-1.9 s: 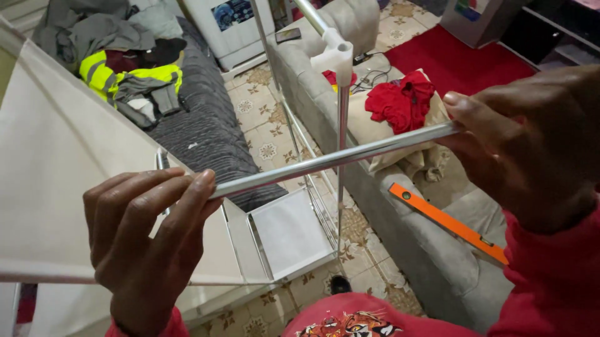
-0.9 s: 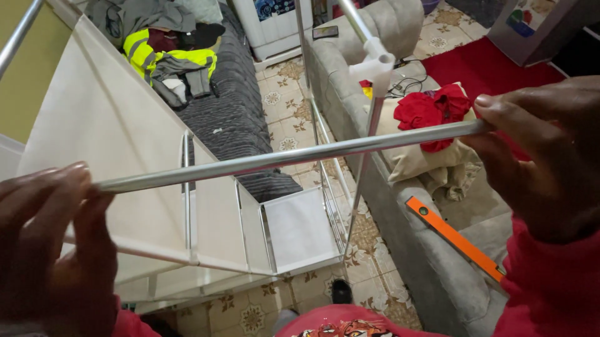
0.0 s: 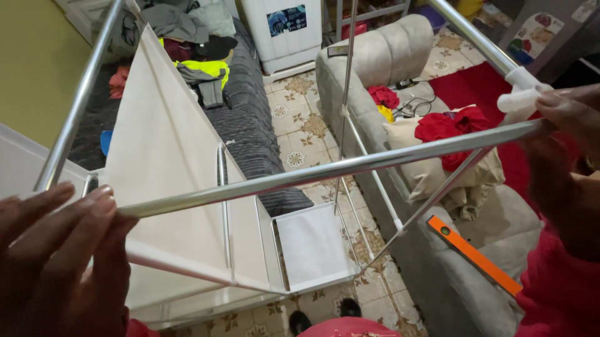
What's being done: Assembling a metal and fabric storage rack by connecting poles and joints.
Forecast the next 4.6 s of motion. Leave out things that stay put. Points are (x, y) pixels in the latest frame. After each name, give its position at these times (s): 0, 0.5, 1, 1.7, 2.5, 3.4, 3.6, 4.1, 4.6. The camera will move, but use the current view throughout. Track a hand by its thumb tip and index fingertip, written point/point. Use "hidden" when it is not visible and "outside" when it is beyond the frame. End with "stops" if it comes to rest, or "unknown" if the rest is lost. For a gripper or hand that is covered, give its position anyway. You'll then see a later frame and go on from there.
thick silver metal pole: (328, 170) (311, 163) (295, 159) (296, 153) (303, 143) (304, 138) (305, 138) (297, 139) (298, 140)
left hand: (127, 218)/(105, 205) (118, 216)/(97, 206) (96, 211)/(79, 211) (98, 205)/(76, 201) (115, 196)/(98, 197) (120, 184)/(106, 180) (121, 184)/(110, 178) (127, 172)/(82, 167) (122, 184)/(109, 176)
right hand: (520, 139)/(534, 115) (505, 128)/(527, 99) (482, 123)/(503, 99) (485, 116)/(505, 93) (480, 97)/(501, 79) (484, 91)/(496, 91) (479, 101)/(494, 96) (476, 96)/(487, 79) (437, 127)/(461, 88)

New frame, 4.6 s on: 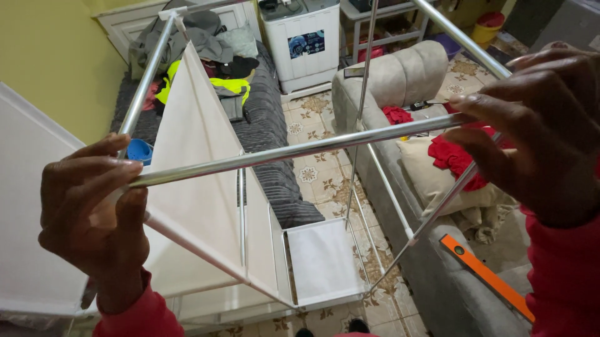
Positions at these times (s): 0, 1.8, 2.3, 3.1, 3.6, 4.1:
thick silver metal pole: (305, 150) (318, 139) (308, 138) (346, 134) (328, 148) (340, 136)
left hand: (147, 180)/(136, 173) (177, 177)/(138, 161) (199, 177)/(159, 159) (185, 175)/(153, 162) (157, 180)/(137, 172) (153, 177)/(136, 171)

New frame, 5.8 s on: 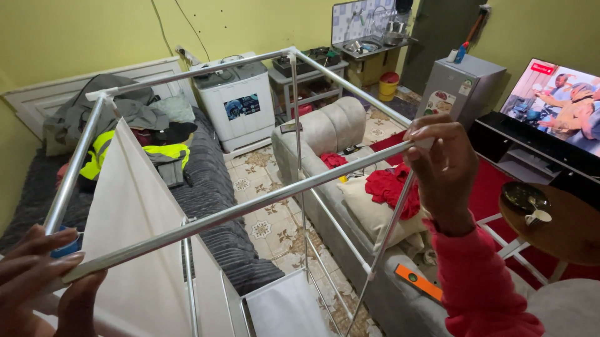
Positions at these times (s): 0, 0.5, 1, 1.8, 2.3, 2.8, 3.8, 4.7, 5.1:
thick silver metal pole: (281, 194) (275, 199) (276, 202) (265, 214) stops
metal and white fabric storage rack: (202, 276) (202, 276) (202, 276) (202, 276) (202, 276) (202, 276) (290, 315) (271, 294) (261, 294)
right hand: (410, 150)/(419, 138) (415, 147)/(425, 141) (414, 151)/(401, 137) (422, 200)/(445, 159) (390, 261)/(372, 253) (414, 266)/(390, 271) (419, 254)/(414, 271) (415, 265)/(401, 278) (407, 265)/(398, 281)

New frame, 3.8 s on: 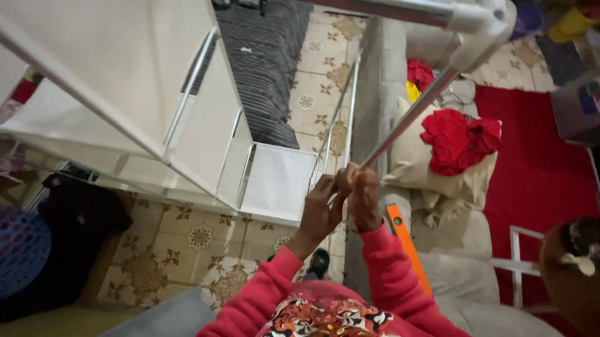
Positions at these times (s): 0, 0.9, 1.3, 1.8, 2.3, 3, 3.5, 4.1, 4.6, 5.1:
metal and white fabric storage rack: (192, 131) (205, 117) (203, 116) (178, 117) (190, 117) (196, 127) stops
left hand: (346, 192)/(347, 184) (339, 194)/(344, 178) (336, 194)/(338, 177) (338, 192)/(337, 180) (337, 194)/(341, 175) (341, 202)/(340, 182) (369, 254)/(371, 241) (410, 233)/(411, 224) (428, 197)/(426, 180) (406, 173)/(404, 156)
right hand: (365, 176)/(355, 189) (349, 179)/(335, 184) (342, 175)/(333, 186) (353, 173)/(329, 175) (345, 174)/(328, 184) (365, 188)/(344, 186) (393, 212)/(379, 210) (443, 217)/(438, 214) (450, 174)/(444, 172) (410, 149)/(407, 146)

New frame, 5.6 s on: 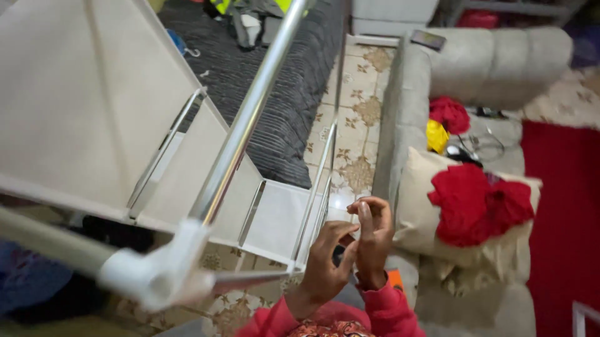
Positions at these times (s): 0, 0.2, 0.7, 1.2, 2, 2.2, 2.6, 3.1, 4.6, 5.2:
metal and white fabric storage rack: (183, 168) (183, 168) (183, 168) (183, 168) (195, 180) (192, 183) (198, 177) (195, 171) (190, 208) (190, 208)
left hand: (356, 243)/(354, 224) (359, 210)/(357, 197) (364, 193)/(365, 195) (337, 168)/(334, 149) (353, 118)/(344, 110) (350, 121)/(344, 112) (355, 108)/(350, 105) (358, 101)/(353, 101) (390, 42)/(369, 36) outside
right hand: (362, 204)/(362, 201) (364, 170)/(362, 167) (358, 138)/(355, 138) (352, 119)/(352, 115) (356, 68)/(345, 85) (364, 62)/(348, 87) (355, 82)/(349, 104) (360, 76)/(356, 98) (376, 13)/(372, 25) outside

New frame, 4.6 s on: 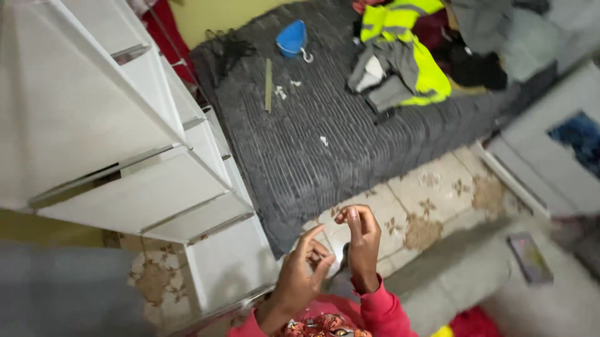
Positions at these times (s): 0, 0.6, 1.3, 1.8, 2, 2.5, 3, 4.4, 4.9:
thin silver metal rod: (270, 86) (270, 86) (270, 86) (270, 86) (270, 86) (270, 86) (286, 61) (303, 100) (295, 131)
left hand: (331, 257)/(322, 225) (403, 176)/(391, 160) (379, 150)/(371, 140) (360, 123)/(355, 119) (356, 95)/(351, 94) (310, 79)/(306, 79) (283, 69)/(280, 78) (312, 121)/(313, 124) (328, 167)/(326, 168)
right hand: (353, 210)/(343, 214) (415, 155)/(409, 159) (385, 134)/(381, 138) (371, 116)/(368, 120) (367, 91)/(365, 95) (328, 66)/(328, 69) (315, 69)/(314, 71) (301, 45)/(294, 58) (284, 74)/(280, 91)

